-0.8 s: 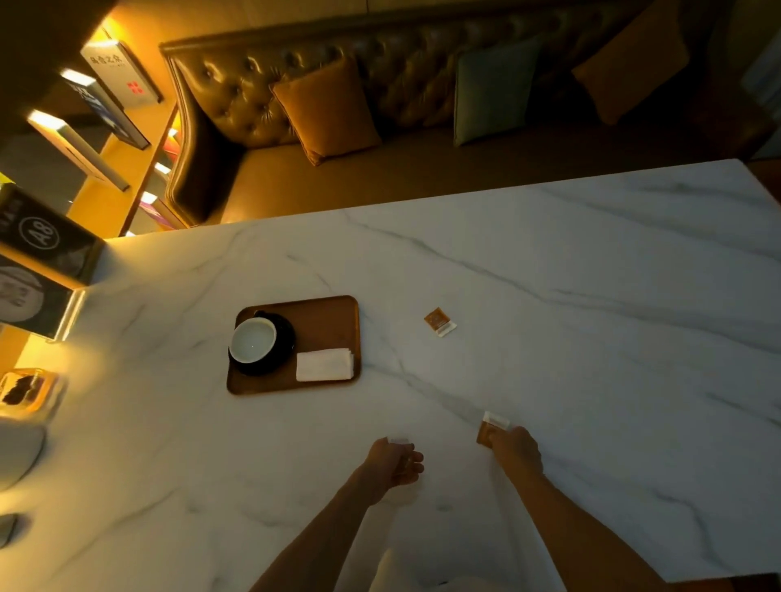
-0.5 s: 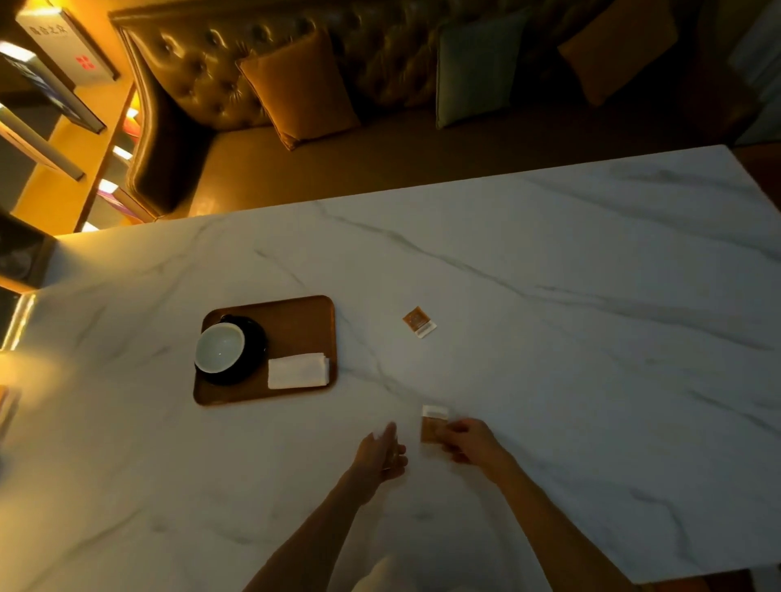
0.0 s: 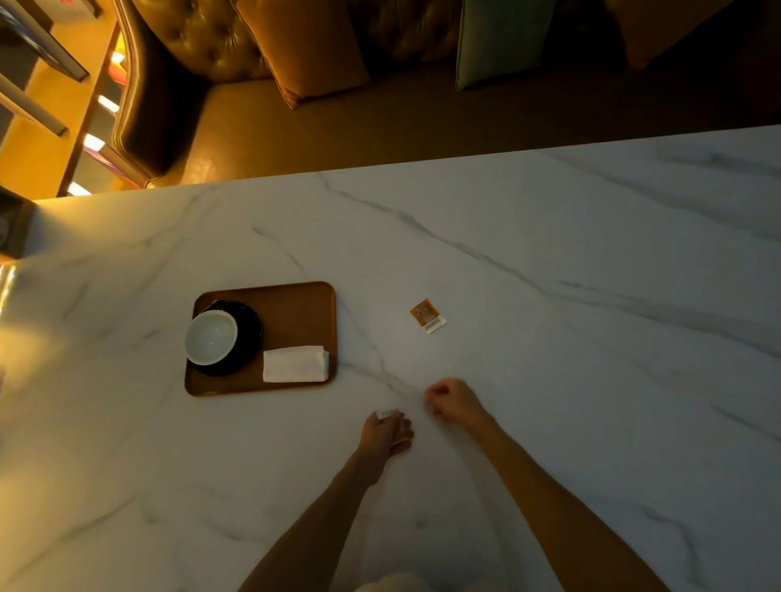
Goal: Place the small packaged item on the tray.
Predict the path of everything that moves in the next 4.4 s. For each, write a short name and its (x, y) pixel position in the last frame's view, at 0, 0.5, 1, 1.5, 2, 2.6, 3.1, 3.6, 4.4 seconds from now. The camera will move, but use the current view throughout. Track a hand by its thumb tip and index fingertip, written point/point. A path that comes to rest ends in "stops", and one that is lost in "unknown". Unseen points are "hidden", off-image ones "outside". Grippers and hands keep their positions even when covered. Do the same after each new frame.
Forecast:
small brown and white packet: (387, 419) (355, 417) (355, 457) hidden hidden hidden hidden hidden hidden
small brown and white packet: (427, 316) (416, 322) (382, 437) (362, 515) (334, 533) (263, 537) (152, 481) (188, 415) (295, 319)
left hand: (401, 414)/(406, 419) (363, 416)/(364, 412) (354, 441)/(362, 444) (364, 503)/(379, 500) (332, 520)/(360, 514) (273, 533)/(293, 520) (149, 476)/(175, 456) (170, 408)/(174, 403) (276, 320)/(281, 316)
right hand: (427, 396)/(427, 397) (433, 327)/(440, 326) (400, 422)/(393, 425) (366, 471)/(350, 463) (341, 542)/(330, 476) (256, 556)/(255, 493) (155, 493)/(174, 476) (209, 419)/(212, 404) (321, 318)/(321, 314)

